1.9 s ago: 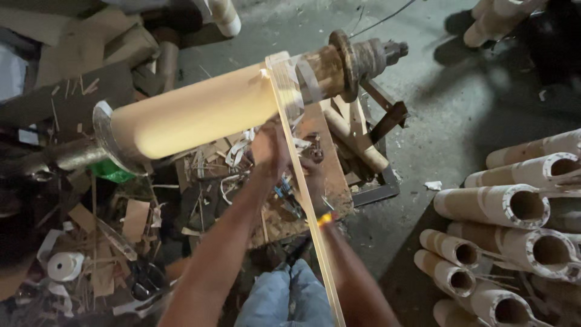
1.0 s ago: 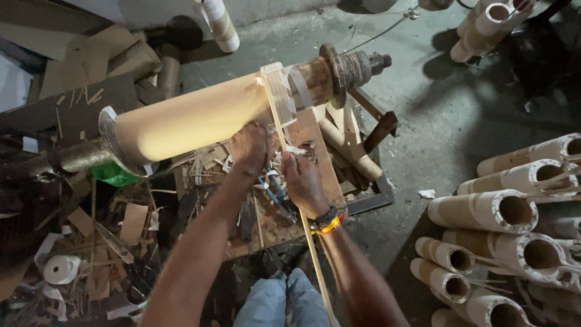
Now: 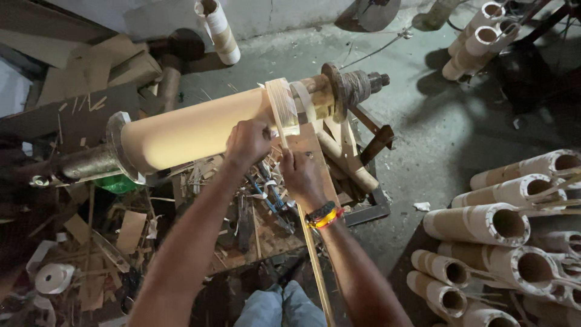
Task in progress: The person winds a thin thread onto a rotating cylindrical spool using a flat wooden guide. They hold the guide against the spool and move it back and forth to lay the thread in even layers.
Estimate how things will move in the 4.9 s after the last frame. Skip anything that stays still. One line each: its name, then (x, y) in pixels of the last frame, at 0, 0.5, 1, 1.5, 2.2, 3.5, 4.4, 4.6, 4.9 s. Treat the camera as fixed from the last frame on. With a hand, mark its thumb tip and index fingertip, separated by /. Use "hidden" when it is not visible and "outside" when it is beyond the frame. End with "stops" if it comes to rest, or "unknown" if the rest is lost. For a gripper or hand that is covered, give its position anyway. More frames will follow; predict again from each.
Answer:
white cloth tape piece: (285, 132) (285, 131) (286, 118) (289, 118) stops
left hand: (270, 136)/(267, 136) (266, 137)/(264, 135) (268, 124)/(266, 129) (269, 122)/(274, 131) (279, 128)/(280, 125) (271, 124)/(268, 131) (272, 130)/(279, 136) (275, 129)/(286, 134) (278, 127)/(284, 134)
right hand: (286, 150)/(284, 165) (286, 147)/(283, 168) (276, 139)/(288, 130) (286, 123)/(285, 133) (281, 129)/(286, 136) (286, 130)/(282, 145) (284, 127)/(280, 136) (285, 128)/(279, 131) (286, 130)/(283, 131)

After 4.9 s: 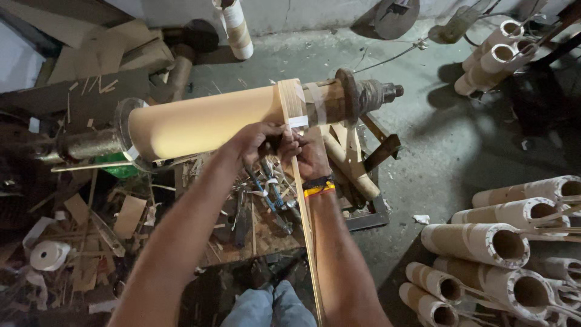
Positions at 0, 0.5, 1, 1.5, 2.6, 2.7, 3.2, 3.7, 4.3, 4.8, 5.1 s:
long tan winding strip: (305, 216) (304, 215) (308, 227) (311, 239) (310, 234) (311, 236) (310, 230) (312, 215) stops
white cloth tape piece: (298, 122) (299, 121) (299, 120) (303, 117) (306, 103) (307, 102) (307, 92) (304, 90) (293, 91) (309, 151) (305, 161)
left hand: (285, 126)/(291, 134) (283, 129)/(285, 134) (284, 128)/(284, 127) (289, 127)/(286, 128) (296, 124)/(294, 113) (294, 123)/(294, 113) (292, 106)/(292, 105) (290, 107)/(289, 101) (277, 105)/(276, 98) (281, 162)/(278, 160) (296, 150)/(285, 148)
right hand: (293, 130)/(289, 131) (286, 139)/(290, 145) (295, 140)/(289, 152) (288, 148)/(293, 155) (293, 136)/(296, 141) (293, 134)/(296, 139) (282, 132)/(294, 133) (333, 150)/(332, 146) (339, 148)/(333, 155) (317, 177)/(319, 164) (282, 178)/(286, 167)

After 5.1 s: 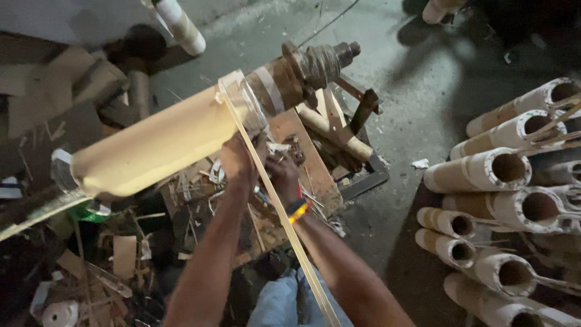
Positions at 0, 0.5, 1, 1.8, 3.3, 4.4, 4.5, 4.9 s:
long tan winding strip: (280, 209) (281, 218) (284, 223) (282, 227) (281, 227) (281, 211) (278, 212) (283, 221)
white cloth tape piece: (276, 147) (273, 150) (270, 150) (254, 121) (247, 121) (259, 116) stops
left hand: (264, 138)/(253, 139) (234, 140)/(234, 141) (242, 134)/(236, 138) (238, 132)/(238, 136) (235, 120)/(229, 130) (251, 126)/(260, 130) (252, 124)/(260, 131) (249, 131)/(248, 130)
right hand: (258, 171)/(258, 160) (262, 154)/(248, 169) (260, 154)/(258, 173) (255, 145)/(257, 139) (241, 139)/(255, 126) (260, 131)/(261, 135) (259, 134)/(262, 139) (263, 143)/(259, 162)

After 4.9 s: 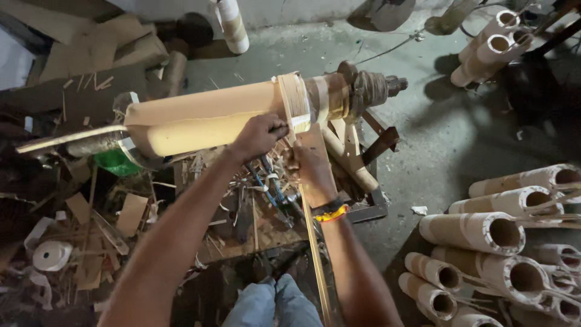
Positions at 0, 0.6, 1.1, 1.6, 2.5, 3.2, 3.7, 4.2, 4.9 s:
paper-covered cylindrical spool: (213, 116) (214, 117) (213, 116) (210, 117) (214, 115) (231, 114) stops
long tan winding strip: (309, 218) (313, 229) (316, 228) (314, 228) (323, 223) (374, 207) (373, 238) (357, 240) (316, 205)
white cloth tape piece: (300, 120) (300, 111) (300, 96) (301, 88) hidden hidden hidden hidden hidden
flat dark slotted guide bar: hidden hidden hidden hidden hidden hidden (257, 212) (258, 207) (254, 126)
left hand: (288, 131)/(286, 130) (282, 130)/(282, 129) (285, 109)/(283, 113) (285, 103)/(281, 102) (287, 85)/(285, 79) (181, 288)/(179, 284) (264, 265)/(255, 247) (266, 231)/(256, 226) (258, 159)/(265, 164)
right hand: (298, 145)/(290, 162) (287, 144)/(287, 148) (281, 128)/(287, 134) (282, 126)/(285, 126) (292, 129)/(297, 130) (350, 131)/(351, 133) (349, 139)/(351, 142) (343, 150)/(345, 156) (307, 158)/(301, 169)

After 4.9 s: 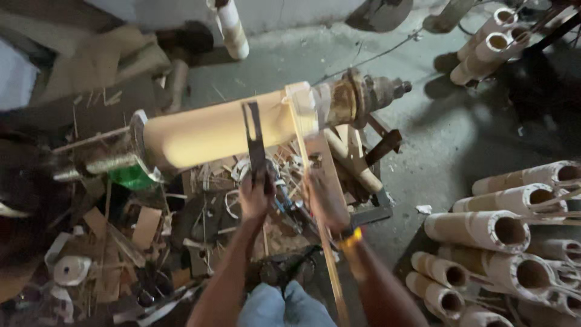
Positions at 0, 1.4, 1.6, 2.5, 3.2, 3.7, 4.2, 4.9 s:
long tan winding strip: (320, 218) (315, 203) (313, 201) (287, 189) (280, 202) (295, 196) (308, 198) (311, 202)
flat dark slotted guide bar: (255, 141) (253, 124) (269, 129) (260, 137) (250, 124) (263, 124) (253, 122) (281, 114)
left hand: (261, 173)/(268, 177) (280, 143)/(289, 147) (282, 144)/(290, 148) (261, 148)/(267, 154) (253, 156)/(257, 153) (268, 156)/(271, 159) (274, 140)/(280, 142) (285, 133)/(286, 131)
right hand: (309, 172)/(304, 183) (316, 223)/(315, 230) (300, 219)/(312, 216) (293, 228)/(293, 244) (287, 245)/(287, 252) (300, 222)/(294, 226) (315, 227)/(311, 239) (315, 225)/(316, 241)

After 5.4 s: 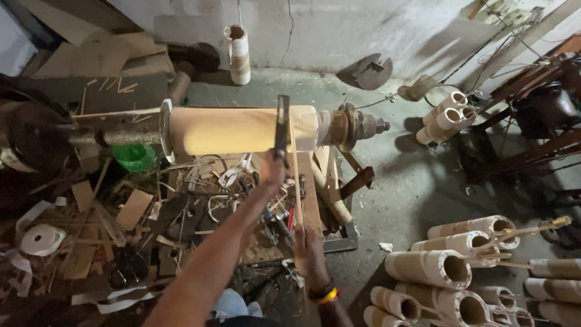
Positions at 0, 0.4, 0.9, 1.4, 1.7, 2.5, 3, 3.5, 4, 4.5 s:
long tan winding strip: (299, 207) (296, 208) (293, 210) (292, 211) (292, 211) (282, 211) (282, 211) (278, 209) (285, 204) (276, 202)
flat dark slotted guide bar: (281, 129) (281, 128) (268, 133) (262, 137) (274, 131) (262, 133) (260, 135) (254, 135) (268, 132) (243, 104)
left hand: (280, 144)/(280, 146) (283, 148)/(283, 151) (271, 151)/(274, 153) (274, 155)/(276, 156) (274, 153)/(277, 154) (262, 153)/(264, 156) (261, 153)/(263, 157) (261, 151)/(263, 154) (270, 153)/(271, 158) (249, 128)/(248, 129)
right hand: (299, 225)/(298, 239) (298, 235)/(295, 249) (294, 230)/(291, 245) (295, 239)/(293, 253) (295, 236)/(292, 250) (282, 229)/(279, 246) (283, 234)/(276, 236) (279, 225)/(270, 237) (284, 215)/(270, 229) (279, 215)/(276, 231)

